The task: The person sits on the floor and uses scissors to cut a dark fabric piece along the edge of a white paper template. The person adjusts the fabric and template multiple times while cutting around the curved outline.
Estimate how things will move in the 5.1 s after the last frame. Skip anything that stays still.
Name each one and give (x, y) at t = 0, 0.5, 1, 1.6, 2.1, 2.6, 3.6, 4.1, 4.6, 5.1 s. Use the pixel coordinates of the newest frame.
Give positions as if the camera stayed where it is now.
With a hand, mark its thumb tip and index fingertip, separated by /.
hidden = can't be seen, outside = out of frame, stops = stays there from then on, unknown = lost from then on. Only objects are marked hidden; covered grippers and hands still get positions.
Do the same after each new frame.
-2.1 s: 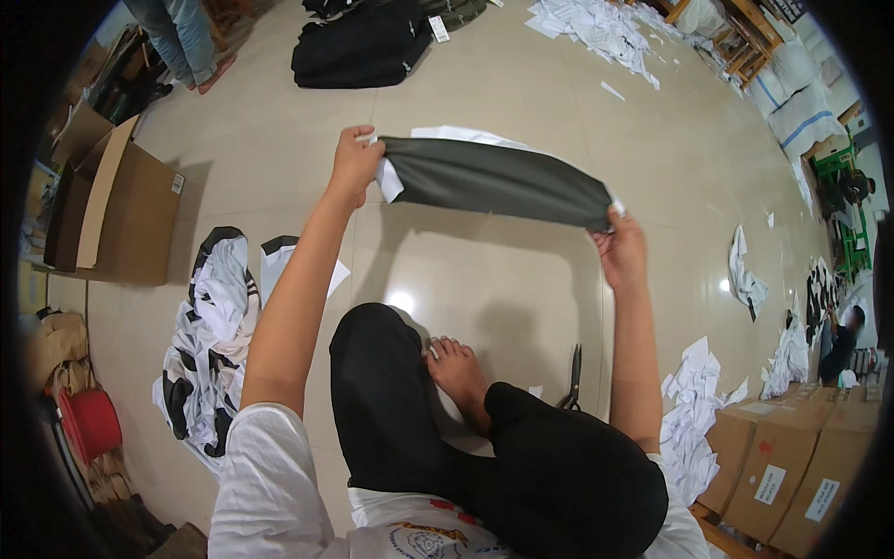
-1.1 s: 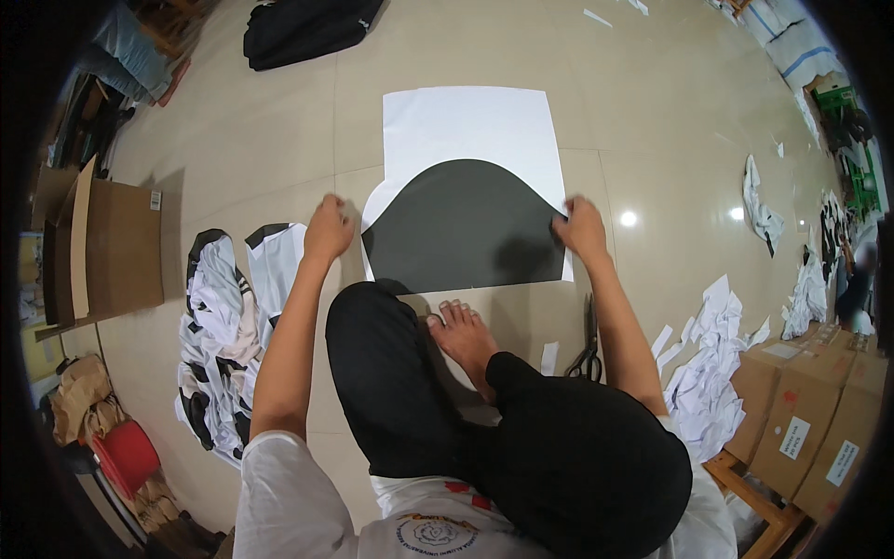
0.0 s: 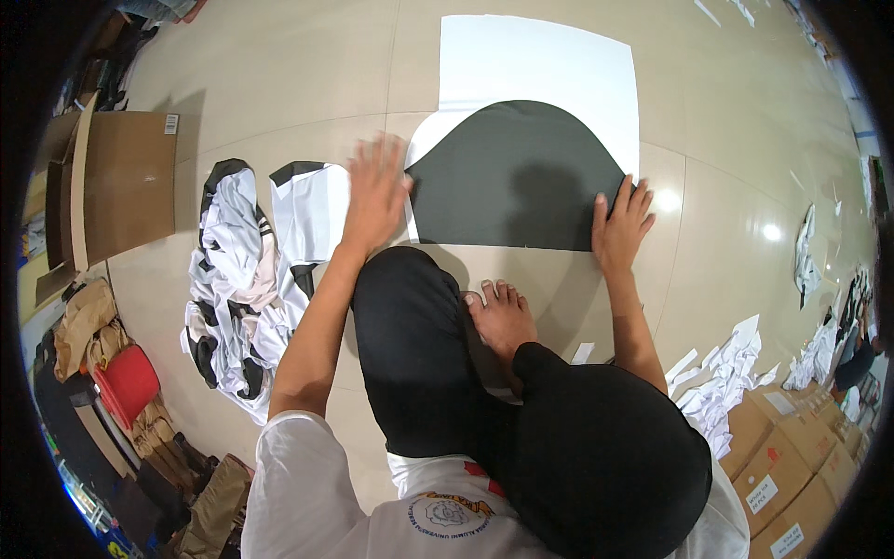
dark green fabric panel with narrow white border: (309, 212) (318, 210) (307, 277) (527, 389) (534, 327) (454, 299) (400, 317) (442, 321) (529, 201) (546, 136)
left hand: (403, 182)/(396, 146) (346, 220)/(326, 205) (304, 232)/(304, 226) (431, 339)/(407, 319) (315, 311)/(308, 283) (267, 282)/(266, 247) (321, 327)/(334, 313) (311, 348)/(319, 327) (342, 140)/(360, 140) (393, 124)/(400, 118)
right hand: (603, 196)/(634, 176) (600, 221)/(632, 201) (529, 260)/(546, 209) (657, 251)/(639, 227) (698, 296)/(699, 277) (577, 209)/(568, 184) (560, 298)/(554, 295) (576, 268)/(552, 261) (671, 169)/(665, 181) (652, 166)/(638, 176)

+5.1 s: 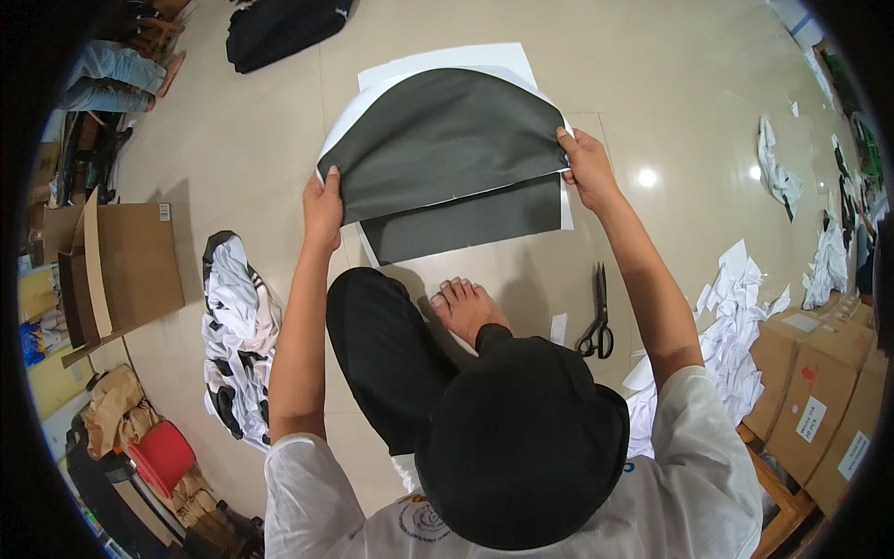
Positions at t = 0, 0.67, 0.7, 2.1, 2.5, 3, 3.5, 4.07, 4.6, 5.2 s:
dark green fabric panel with narrow white border: (447, 137) (454, 175) (457, 174) (463, 187) stops
left hand: (333, 167)/(341, 162) (369, 222)/(364, 221) (370, 224)/(365, 223) (373, 250)/(360, 247) (375, 249)/(362, 249) (368, 219)/(356, 232) (365, 222)/(354, 233) (375, 248)/(361, 246) (374, 251)/(359, 246) (370, 236)/(348, 238)
right hand: (559, 129)/(551, 144) (559, 180)/(566, 190) (560, 183)/(568, 193) (570, 212)/(573, 218) (566, 206)/(573, 213) (558, 172)/(567, 176) stops

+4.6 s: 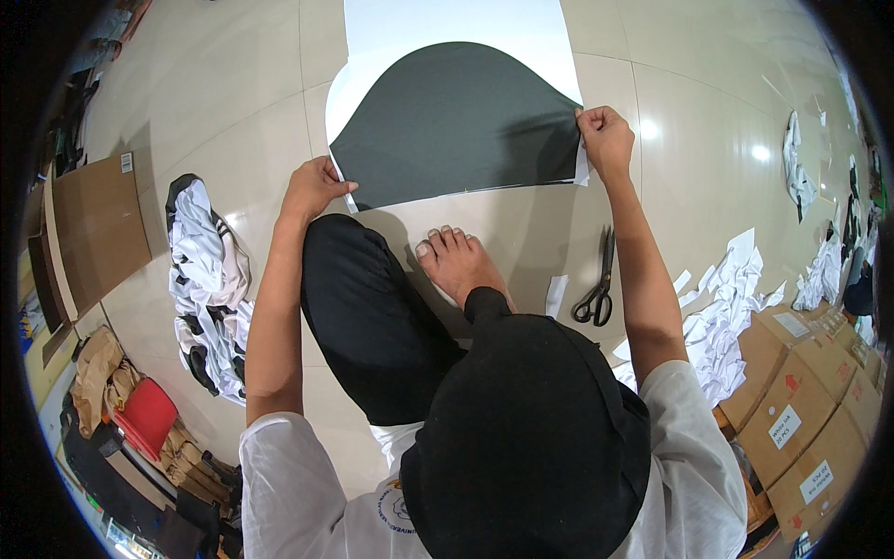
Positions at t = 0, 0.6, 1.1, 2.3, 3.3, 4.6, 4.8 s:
left hand: (352, 188)/(335, 183) (347, 172)/(322, 174) (347, 158)/(323, 157) (525, 154)/(531, 115) (551, 152)/(564, 120) (556, 148)/(570, 114) (558, 147)/(571, 111)
right hand: (578, 113)/(585, 122) (577, 113)/(583, 124) (572, 129)/(589, 127) (578, 159)/(579, 168) (560, 173)/(572, 170) (579, 174)/(586, 174) (580, 175)/(590, 177)

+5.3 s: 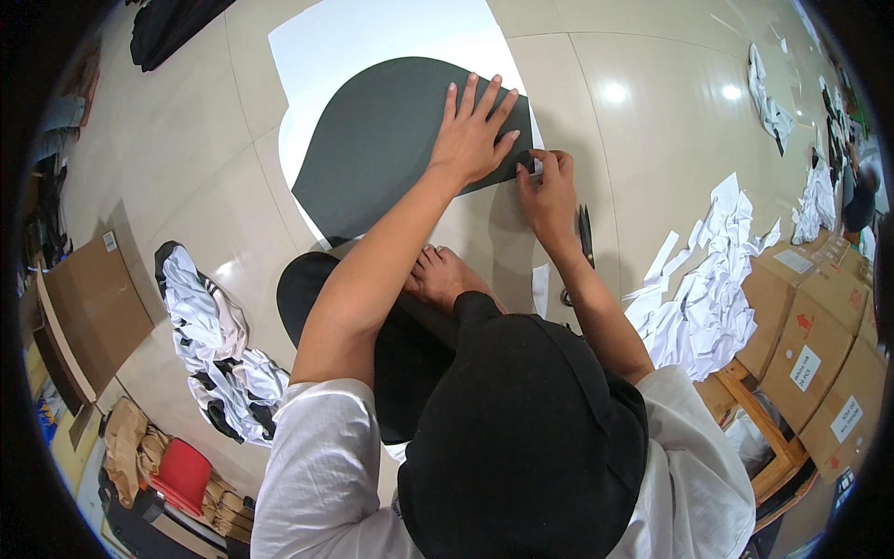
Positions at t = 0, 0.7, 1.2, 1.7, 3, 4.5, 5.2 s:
dark green fabric panel with narrow white border: (405, 140) (358, 138) stops
black scissors: (585, 245) (585, 245) (585, 245) (585, 245) (588, 262) (515, 222) (515, 221)
left hand: (513, 132)/(515, 92) (438, 104)/(420, 66) unknown
right hand: (522, 170)/(534, 154) (481, 152)/(490, 116) (469, 125)/(484, 86) (473, 205)/(479, 160) (581, 300)/(594, 286) (507, 241)/(515, 259) (506, 243)/(513, 259)

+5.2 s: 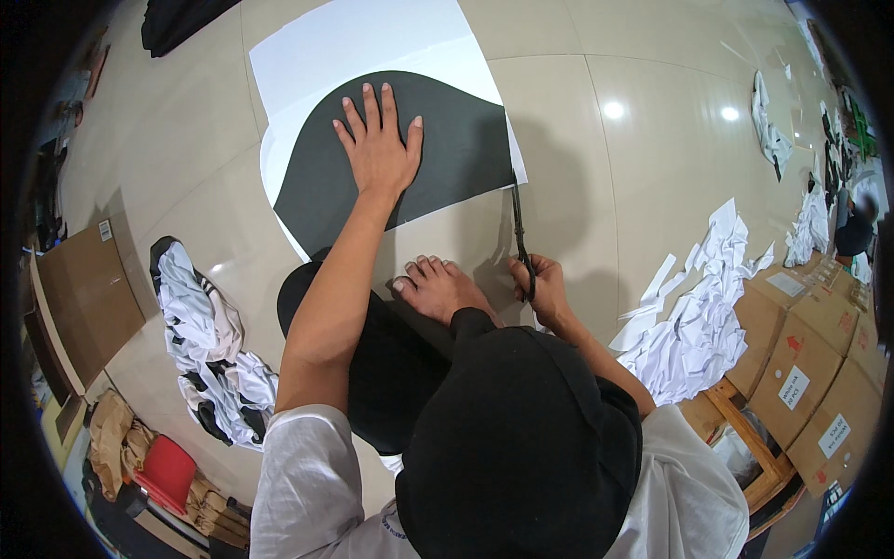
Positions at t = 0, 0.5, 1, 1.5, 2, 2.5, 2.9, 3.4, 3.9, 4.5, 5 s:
black scissors: (521, 239) (521, 239) (520, 226) (518, 228) (518, 213) (518, 210) (516, 199) (516, 201) (513, 188) (513, 184) (512, 175)
right hand: (510, 260)/(515, 276) (511, 258)/(516, 275) (509, 248)/(514, 264) (509, 249)/(513, 265) (507, 234)/(512, 251) (508, 235)/(513, 251) (506, 225)/(512, 241) (504, 227)/(510, 241) (502, 211)/(508, 229) (503, 206)/(507, 225) (502, 200)/(510, 216)

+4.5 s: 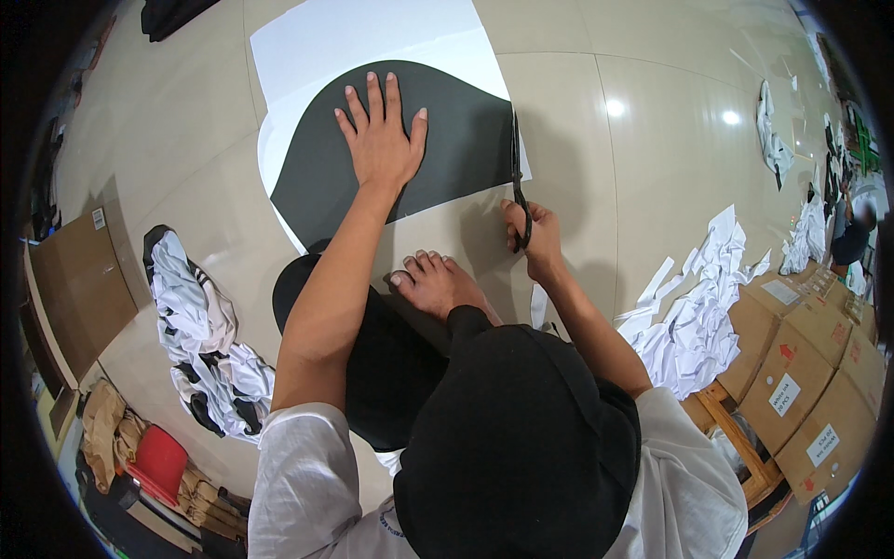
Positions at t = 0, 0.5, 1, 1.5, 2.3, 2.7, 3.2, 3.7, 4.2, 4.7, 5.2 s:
dark green fabric panel with large white rectangular margin: (369, 34) (369, 34) (369, 34) (369, 34) (369, 34) (360, 36) (387, 33) (541, 61) (533, 69) stops
dark green fabric panel with narrow white border: (394, 144) (394, 144) (394, 144) (394, 144) (394, 144) (390, 142) (388, 134) (426, 115) (402, 111) stops
black scissors: (517, 182) (516, 173) (516, 170) (516, 167) (625, 183) (470, 3) outside (628, 82) (594, 175) (545, 258) (525, 265)
right hand: (504, 203)/(508, 222) (504, 196)/(511, 213) (504, 194)/(510, 214) (503, 191)/(508, 208) (603, 197)/(605, 219) outside outside (608, 100)/(640, 106) (573, 199)/(590, 196) (528, 280)/(537, 292) (517, 288)/(528, 301)

